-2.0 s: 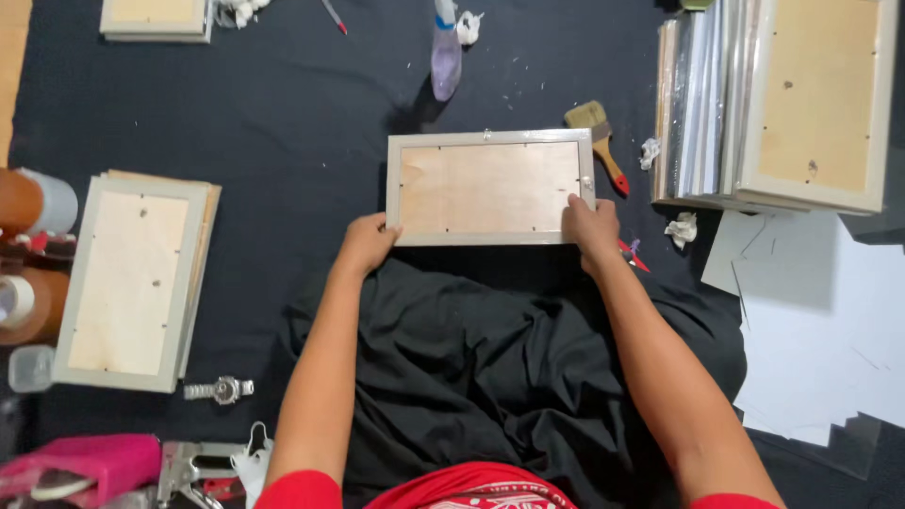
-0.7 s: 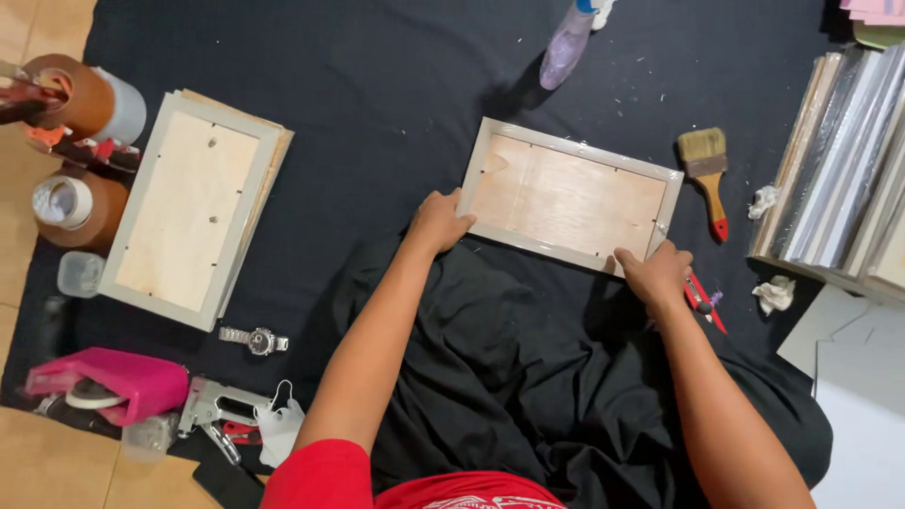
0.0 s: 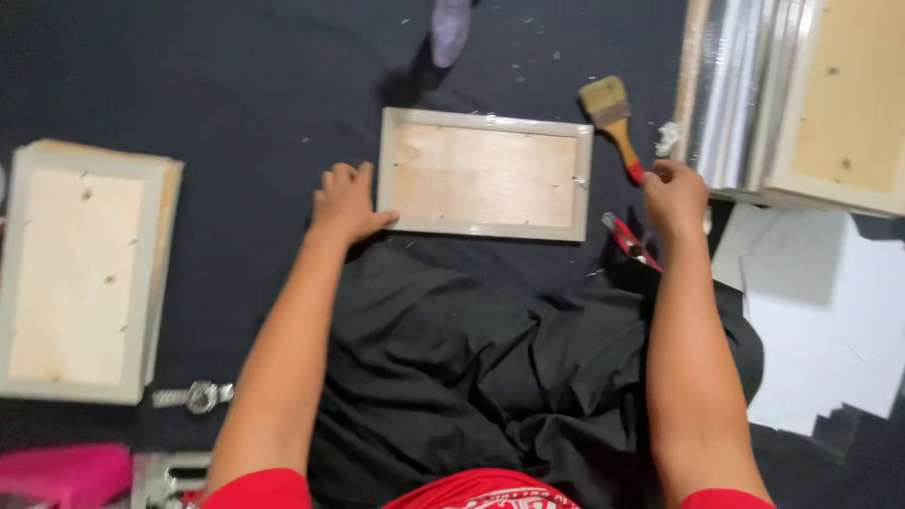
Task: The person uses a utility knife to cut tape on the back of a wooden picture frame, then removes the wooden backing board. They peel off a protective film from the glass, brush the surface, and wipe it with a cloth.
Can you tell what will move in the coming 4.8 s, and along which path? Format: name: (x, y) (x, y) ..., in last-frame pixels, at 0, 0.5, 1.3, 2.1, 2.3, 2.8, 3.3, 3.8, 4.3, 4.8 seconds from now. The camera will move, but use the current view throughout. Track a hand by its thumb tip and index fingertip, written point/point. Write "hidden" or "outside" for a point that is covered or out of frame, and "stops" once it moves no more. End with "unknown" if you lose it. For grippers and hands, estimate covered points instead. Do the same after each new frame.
red utility knife with purple tassel: (629, 242) (614, 234) (489, 185) (429, 165) (430, 165) (428, 175) (608, 174) (618, 135) (606, 142) (588, 163)
left hand: (397, 216)/(366, 169) (392, 227)/(343, 154) (398, 220)/(336, 149) (399, 219)/(341, 146) (402, 219)/(347, 144) (399, 224)/(342, 152) (399, 224)/(342, 150) (512, 223)/(505, 166) (504, 204)/(494, 163) (491, 250)/(501, 169)
right hand: (648, 174)/(656, 165) (610, 241)/(613, 250) (454, 164)/(445, 147) (424, 172)/(412, 142) (428, 172)/(418, 143) (433, 182)/(419, 152) (604, 166)/(614, 134) (619, 132)/(620, 150) (601, 139)/(612, 119) (584, 167)/(585, 126)

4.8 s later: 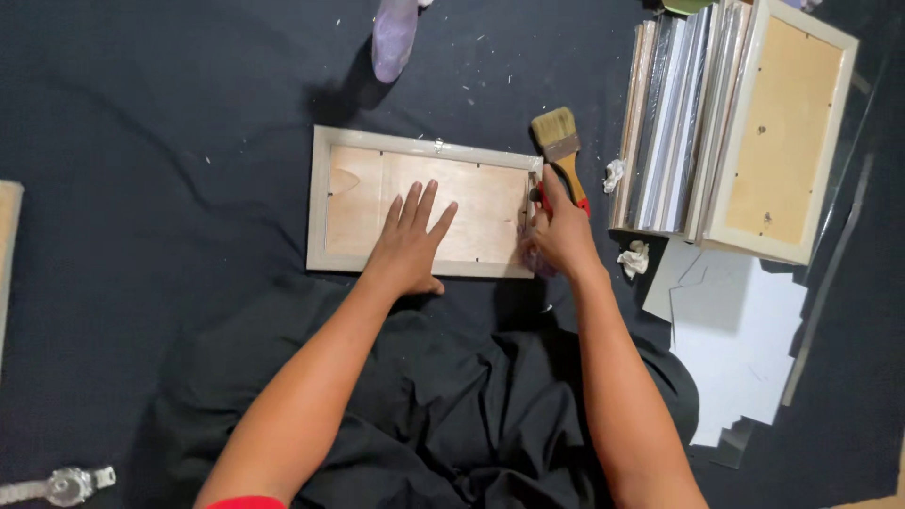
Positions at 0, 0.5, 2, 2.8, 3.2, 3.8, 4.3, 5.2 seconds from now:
red utility knife with purple tassel: (542, 201) (534, 208) (529, 307) (361, 228) (345, 204) (342, 284) (355, 275) (364, 265)
left hand: (440, 294)/(453, 205) (439, 289)/(453, 205) (440, 286)/(452, 205) (306, 173)/(291, 153) (302, 177)/(314, 168) (306, 182)/(313, 179) (333, 221)/(290, 175) (342, 223)/(308, 183)
right hand: (541, 211)/(543, 167) (531, 212)/(533, 175) (517, 289)/(522, 246) (347, 214)/(350, 162) (330, 191)/(332, 142) (319, 279)/(318, 230) (370, 280)/(329, 243) (377, 272)/(327, 249)

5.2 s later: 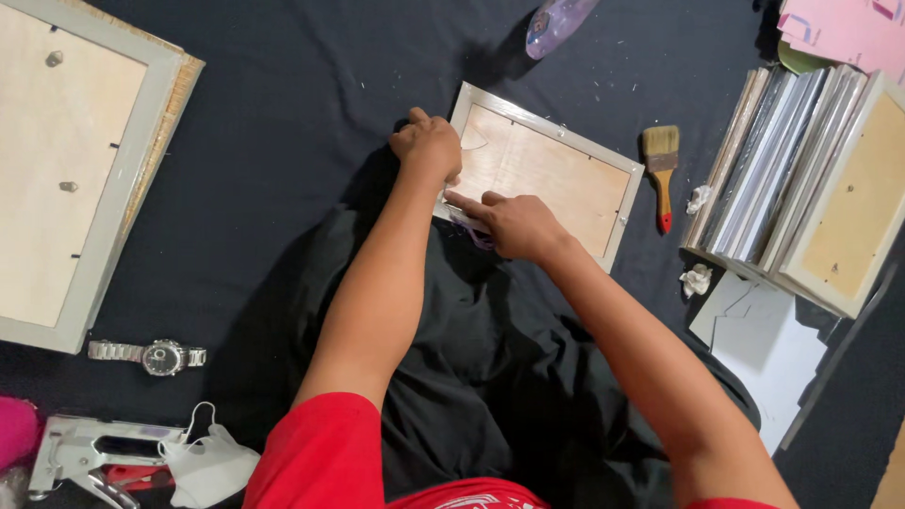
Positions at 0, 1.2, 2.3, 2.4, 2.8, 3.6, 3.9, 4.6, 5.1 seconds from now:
red utility knife with purple tassel: (481, 221) (581, 254) (543, 137) (531, 131) (519, 126) (568, 134) (610, 159) (658, 178) (622, 240)
left hand: (457, 179)/(431, 134) (453, 180)/(428, 136) (491, 187)/(472, 122) (493, 180)/(472, 121) (481, 171)/(475, 147) (496, 180)/(473, 121) (495, 177)/(473, 121) (490, 154)/(475, 119) (491, 134)/(484, 84)
right hand: (491, 230)/(451, 197) (596, 261)/(555, 241) (552, 145)/(507, 100) (543, 137)/(493, 95) (532, 130)/(480, 100) (583, 148)/(533, 122) (623, 173)/(575, 147) (675, 197)/(626, 168) (630, 202)/(617, 214)

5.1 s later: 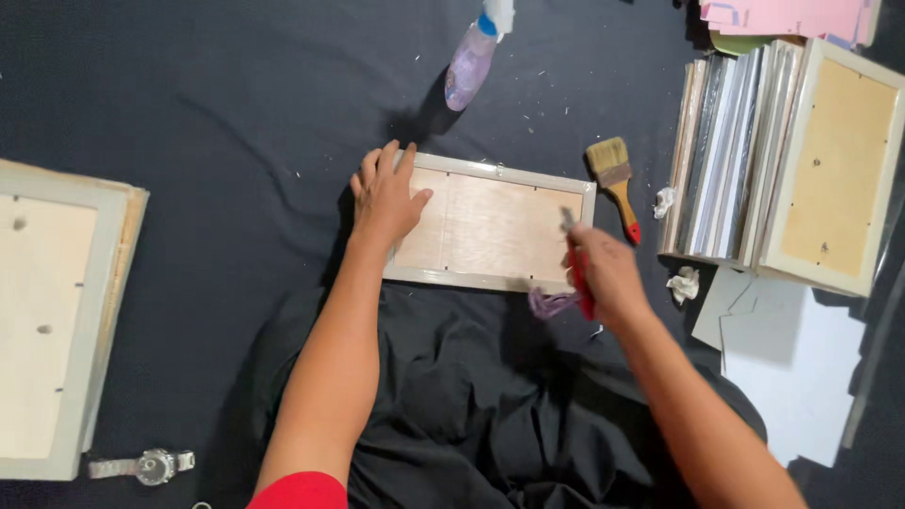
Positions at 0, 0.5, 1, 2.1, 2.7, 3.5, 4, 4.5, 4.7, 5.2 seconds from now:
red utility knife with purple tassel: (578, 266) (558, 233) (551, 221) (542, 227) (545, 236) (545, 232) (555, 215) (528, 254) (504, 263) (448, 233)
left hand: (428, 191)/(411, 148) (485, 203)/(479, 156) (505, 217)/(494, 163) (514, 244)/(515, 200) (533, 198)/(536, 162) (530, 185)/(531, 172) (467, 203)/(457, 165) (437, 185)/(433, 167) (439, 184)/(435, 166) (435, 187)/(428, 170)
right hand: (575, 228)/(568, 241) (546, 229)/(566, 212) (540, 219)/(551, 213) (535, 203)/(542, 206) (539, 237)/(550, 233) (543, 250)/(550, 230) (552, 220)/(553, 209) (522, 235)/(517, 251) (490, 240)/(485, 258) (439, 208)/(437, 226)

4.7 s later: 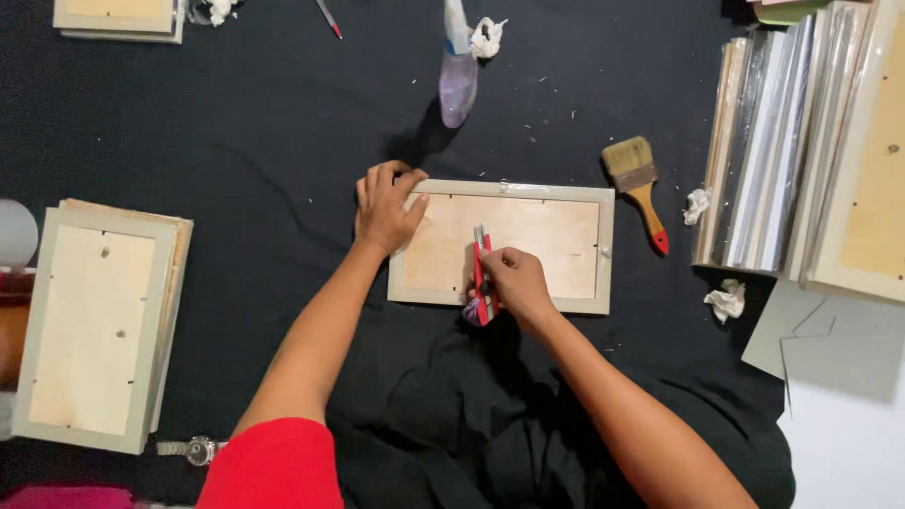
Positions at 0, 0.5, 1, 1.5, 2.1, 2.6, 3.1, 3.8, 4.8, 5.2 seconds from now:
red utility knife with purple tassel: (484, 274) (429, 245) (449, 233) (525, 295) (524, 266) (499, 263) (452, 252) (440, 242) (575, 308) (562, 276)
left hand: (427, 197)/(425, 179) (424, 199)/(420, 183) (423, 200)/(420, 182) (451, 201)/(445, 175) (454, 196)/(446, 183) (387, 262)/(372, 261) (416, 256)/(386, 243) (414, 259)/(394, 237) (416, 236)/(394, 238) (409, 234)/(396, 254)
right hand: (466, 252)/(466, 269) (418, 221)/(420, 239) (449, 213)/(446, 220) (510, 308)/(535, 300) (515, 284)/(531, 260) (504, 279)/(499, 252) (453, 265)/(446, 239) (447, 254)/(438, 231) (562, 316)/(580, 299) (554, 282)/(568, 269)

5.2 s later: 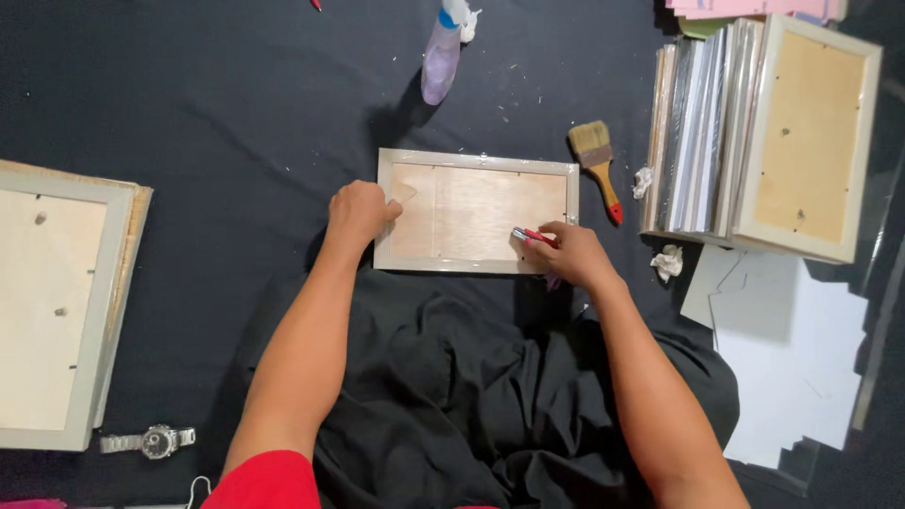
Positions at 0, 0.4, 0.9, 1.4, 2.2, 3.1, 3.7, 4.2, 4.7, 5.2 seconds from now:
red utility knife with purple tassel: (537, 238) (534, 236) (476, 241) (459, 237) (530, 232) (552, 244) (543, 242) (539, 247) (575, 222) (604, 224)
left hand: (390, 202)/(377, 222) (389, 203)/(371, 215) (436, 282)/(436, 239) (436, 282)/(436, 239) (440, 277)/(438, 256) (518, 282)/(516, 251) (518, 281)/(517, 248) (518, 279)/(516, 253) stops
right hand: (531, 242)/(541, 233) (530, 237)/(537, 234) (470, 248)/(477, 239) (458, 245)/(456, 240) (519, 239)/(532, 230) (540, 252)/(551, 246) (534, 253)/(539, 246) (530, 254)/(537, 248) (556, 230)/(570, 225) (600, 190)/(601, 207)

